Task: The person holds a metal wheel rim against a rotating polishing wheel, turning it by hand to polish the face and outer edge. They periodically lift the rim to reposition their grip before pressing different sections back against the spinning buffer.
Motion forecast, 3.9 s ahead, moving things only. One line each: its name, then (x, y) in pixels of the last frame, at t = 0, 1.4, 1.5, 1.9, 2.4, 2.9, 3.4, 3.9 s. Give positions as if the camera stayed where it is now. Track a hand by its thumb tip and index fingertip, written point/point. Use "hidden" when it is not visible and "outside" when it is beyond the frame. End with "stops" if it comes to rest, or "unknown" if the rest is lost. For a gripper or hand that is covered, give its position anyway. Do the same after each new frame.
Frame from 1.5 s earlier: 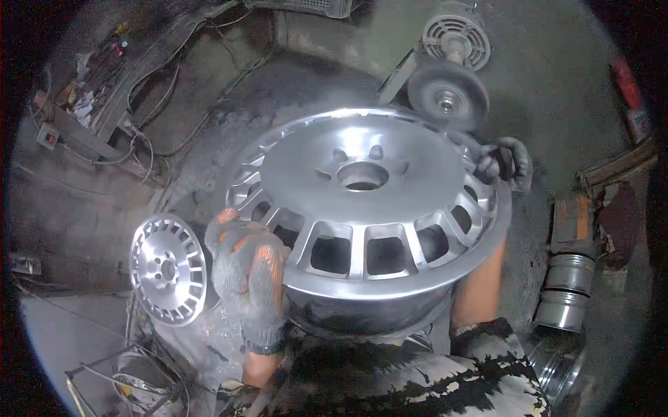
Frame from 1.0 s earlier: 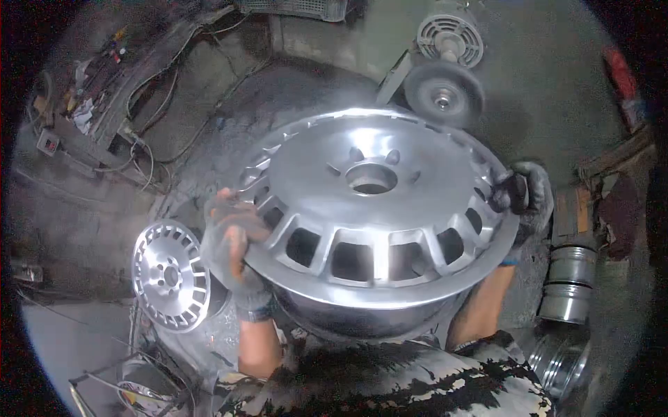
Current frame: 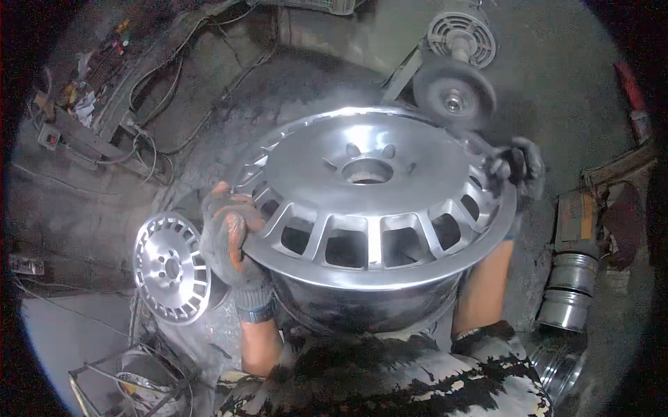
silver alloy wheel rim: (367, 205) (369, 204) (368, 203) (369, 206) (375, 207) (365, 200) (388, 212) (384, 212)
left hand: (236, 219)/(252, 213) (223, 205)/(243, 196) (223, 202)/(245, 200) (223, 199)/(233, 182) (229, 194)/(231, 170) (217, 180)/(234, 183) (243, 195)/(252, 188) (226, 210)/(251, 198)
right hand: (510, 153)/(509, 141) (505, 145)/(506, 135) (511, 137)/(501, 129) (502, 143)/(500, 138) (532, 173)/(520, 167) (513, 143)/(502, 136) (544, 183)/(531, 176) (530, 167)/(520, 163)

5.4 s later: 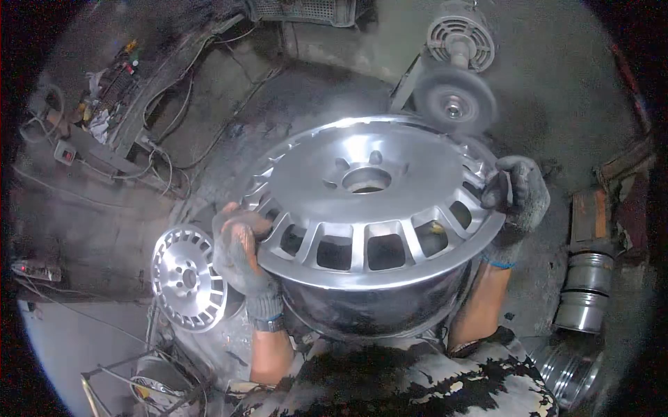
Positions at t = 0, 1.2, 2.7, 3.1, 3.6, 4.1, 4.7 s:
silver alloy wheel rim: (366, 214) (364, 222) (368, 222) (367, 223) (369, 227) (359, 212) (377, 238)
left hand: (244, 228)/(256, 220) (261, 231)/(264, 228) (270, 248)/(266, 236) (265, 239)/(259, 228) (244, 225)/(241, 217) (231, 208)/(240, 201) (245, 233)/(263, 225)
right hand: (512, 170)/(507, 160) (525, 179)/(523, 166) (530, 160)/(518, 151) (526, 158)/(513, 157) (537, 192)/(527, 187) (529, 154)/(508, 154) (536, 221)/(543, 211)

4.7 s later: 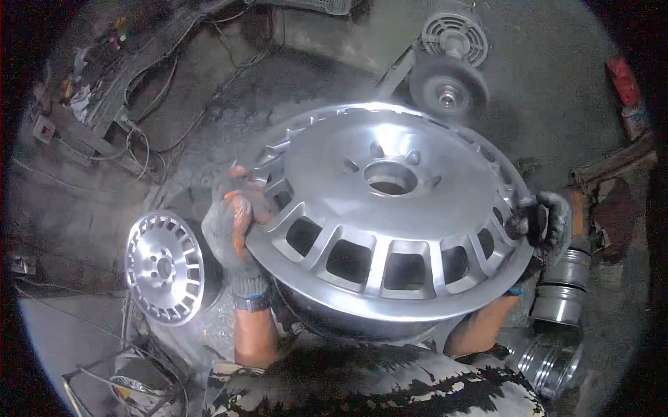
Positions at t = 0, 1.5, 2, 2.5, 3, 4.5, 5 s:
silver alloy wheel rim: (386, 212) (378, 199) (375, 192) (385, 198) (390, 202) (393, 189) (404, 208)
left hand: (238, 206)/(257, 200) (224, 165)/(244, 171) (218, 164)/(244, 173) (235, 172)/(247, 164) (233, 174)/(256, 183) (222, 183)/(252, 177) (259, 233)/(270, 217)
right hand: (533, 203)/(539, 195) (524, 160)/(517, 155) (513, 142)/(504, 138) (515, 166)/(519, 156) (535, 180)/(528, 172) (539, 146)/(514, 146) (536, 189)/(530, 188)

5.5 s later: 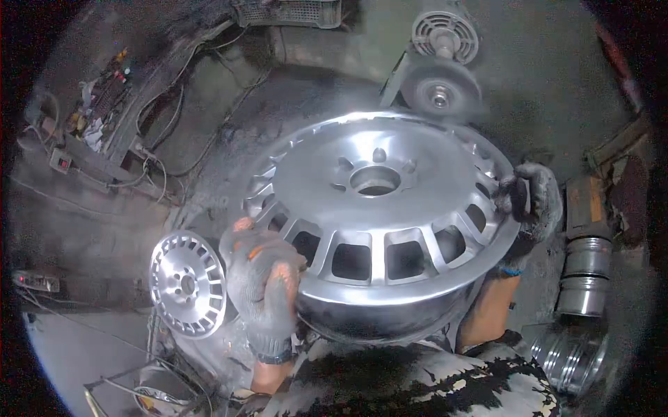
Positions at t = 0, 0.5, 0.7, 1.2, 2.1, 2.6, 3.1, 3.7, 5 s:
left hand: (296, 268)/(295, 257) (296, 245)/(296, 241) (297, 246)/(297, 240) (250, 226)/(255, 219) (257, 223)/(258, 219) (265, 237)/(266, 232) (259, 231)/(258, 222) (223, 213)/(246, 208) (227, 208)/(247, 208)
right hand: (537, 172)/(519, 170) (504, 148)/(505, 137) (501, 132)/(492, 126) (527, 163)/(518, 160) (520, 149)/(511, 148) (537, 170)/(525, 163) (502, 144)/(492, 140) (527, 161)/(518, 156) (507, 126)/(494, 125)

